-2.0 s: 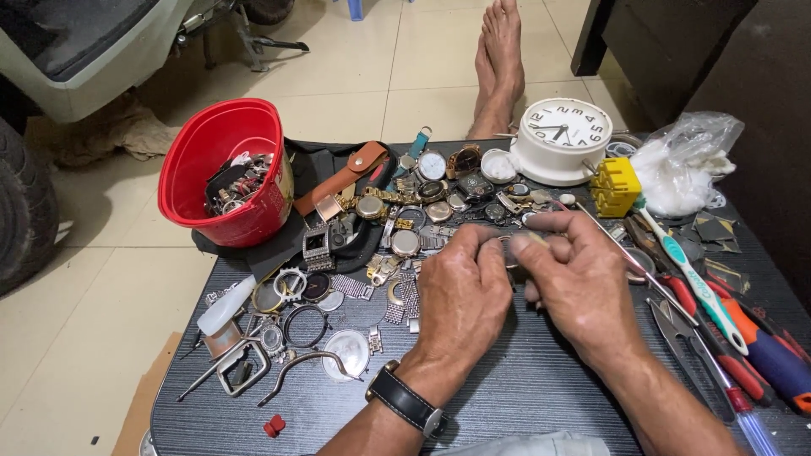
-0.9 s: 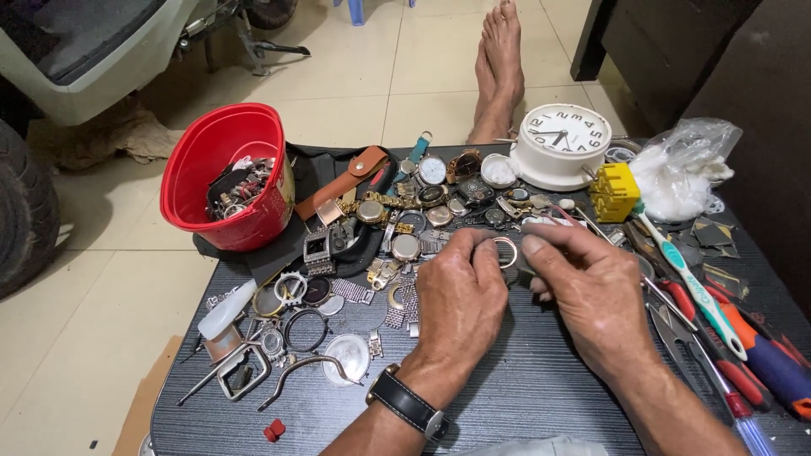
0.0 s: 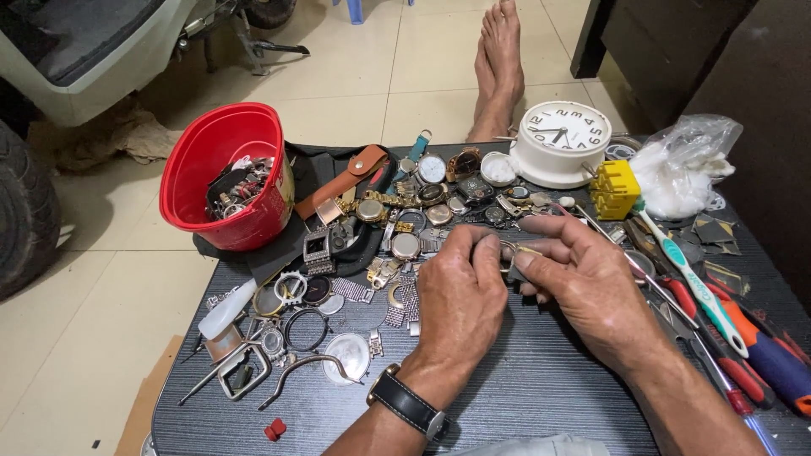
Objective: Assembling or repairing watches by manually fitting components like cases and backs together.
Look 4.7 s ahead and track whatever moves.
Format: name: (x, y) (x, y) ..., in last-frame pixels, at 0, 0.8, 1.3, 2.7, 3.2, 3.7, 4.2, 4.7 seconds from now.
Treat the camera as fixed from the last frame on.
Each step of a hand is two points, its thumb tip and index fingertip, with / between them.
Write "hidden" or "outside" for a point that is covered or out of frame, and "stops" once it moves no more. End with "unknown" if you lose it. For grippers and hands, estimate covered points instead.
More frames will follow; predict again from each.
left hand: (491, 244)/(497, 245) (496, 247)/(497, 244) (483, 243)/(487, 235) (491, 249)/(492, 228) (494, 256)/(502, 239) (495, 255)/(499, 246) (483, 250)/(495, 245) (488, 252)/(502, 249)
right hand: (523, 265)/(522, 228) (520, 257)/(521, 236) (534, 252)/(534, 229) (512, 264)/(517, 237) (520, 249)/(527, 233) (525, 245)/(534, 229) (516, 247)/(531, 229) (527, 239)/(537, 227)

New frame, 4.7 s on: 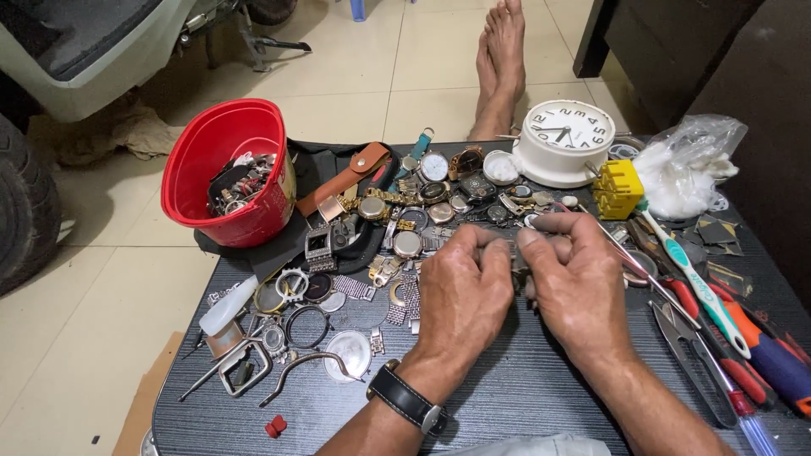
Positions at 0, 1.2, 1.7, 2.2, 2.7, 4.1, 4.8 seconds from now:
left hand: (490, 249)/(505, 246) (487, 243)/(496, 246) (489, 244)/(496, 247) (487, 245)/(497, 246) (486, 243)/(498, 245) (494, 245)/(499, 226) (474, 240)/(477, 219)

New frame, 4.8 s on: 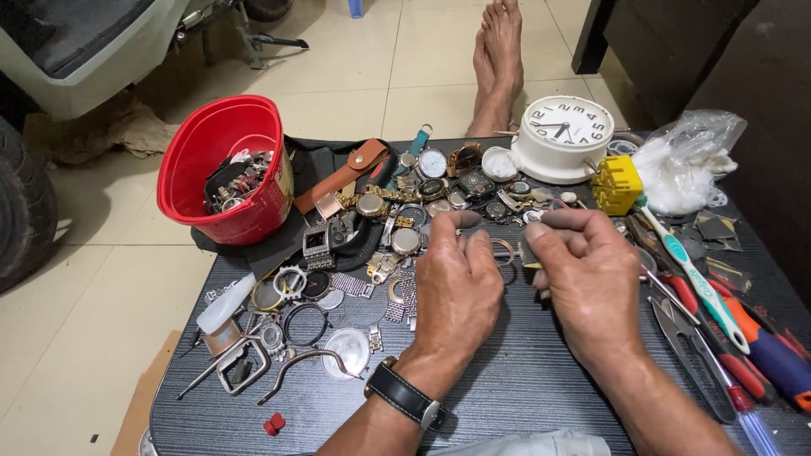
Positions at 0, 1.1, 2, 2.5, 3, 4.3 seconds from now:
small folded gray sandpaper piece: (530, 251) (509, 254) (507, 254) (517, 252) (512, 251) (526, 247)
left hand: (473, 237)/(476, 216) (473, 235)/(473, 215) (476, 239)/(491, 230) (491, 247)/(495, 240) (483, 243)/(493, 230) (480, 239)/(494, 234)
right hand: (538, 229)/(548, 219) (509, 248)/(522, 235) (510, 245)/(522, 238) (522, 238)/(534, 229) (517, 240)/(531, 228) (535, 229)/(547, 221)

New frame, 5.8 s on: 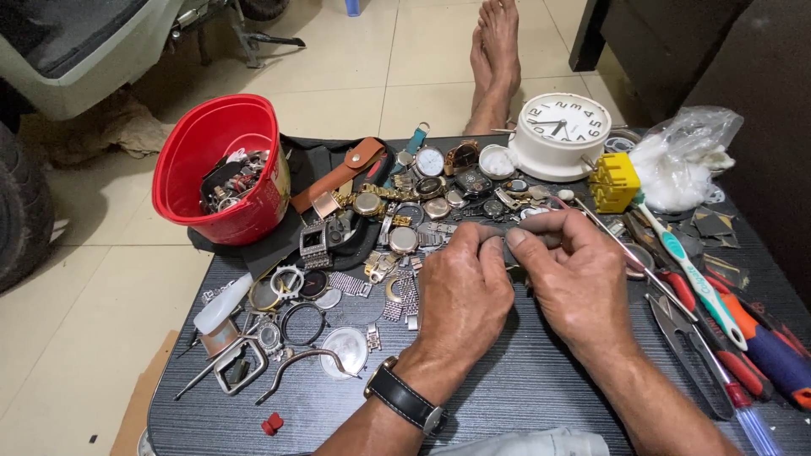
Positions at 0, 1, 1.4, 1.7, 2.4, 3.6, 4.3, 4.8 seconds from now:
small folded gray sandpaper piece: (512, 250) (520, 242) (514, 248) (535, 248) (511, 248) (508, 254) (511, 248) (512, 246)
left hand: (489, 245)/(499, 240) (487, 243)/(499, 240) (485, 244)/(498, 240) (480, 241)/(492, 234) (473, 240)/(488, 237) (478, 238)/(496, 234) stops
right hand: (514, 236)/(527, 227) (525, 237)/(533, 218) (520, 238)/(523, 223) (538, 225)/(544, 209) (519, 248)/(525, 220) (512, 244)/(529, 235) (506, 245)/(527, 220) (513, 234)/(530, 219)

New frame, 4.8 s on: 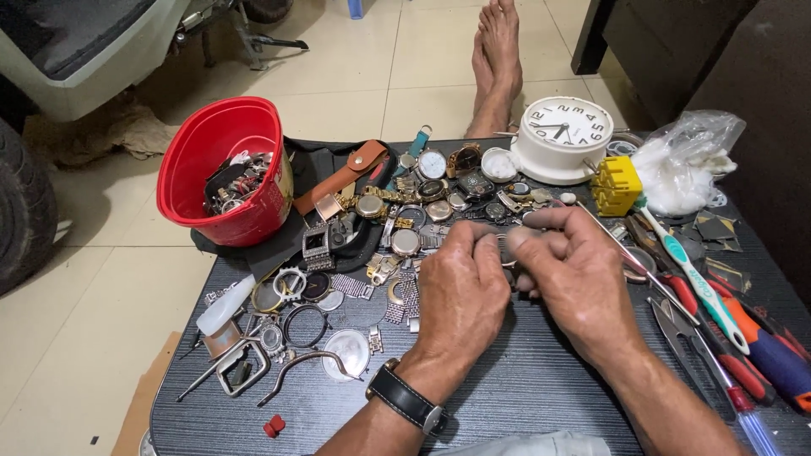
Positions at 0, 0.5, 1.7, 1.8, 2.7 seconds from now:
small folded gray sandpaper piece: (512, 248) (514, 250) (530, 244) (524, 243) (512, 250)
right hand: (513, 236)/(529, 221) (522, 237)/(529, 226) (531, 229)/(541, 220) (527, 230)/(541, 219) (510, 245)/(527, 225)

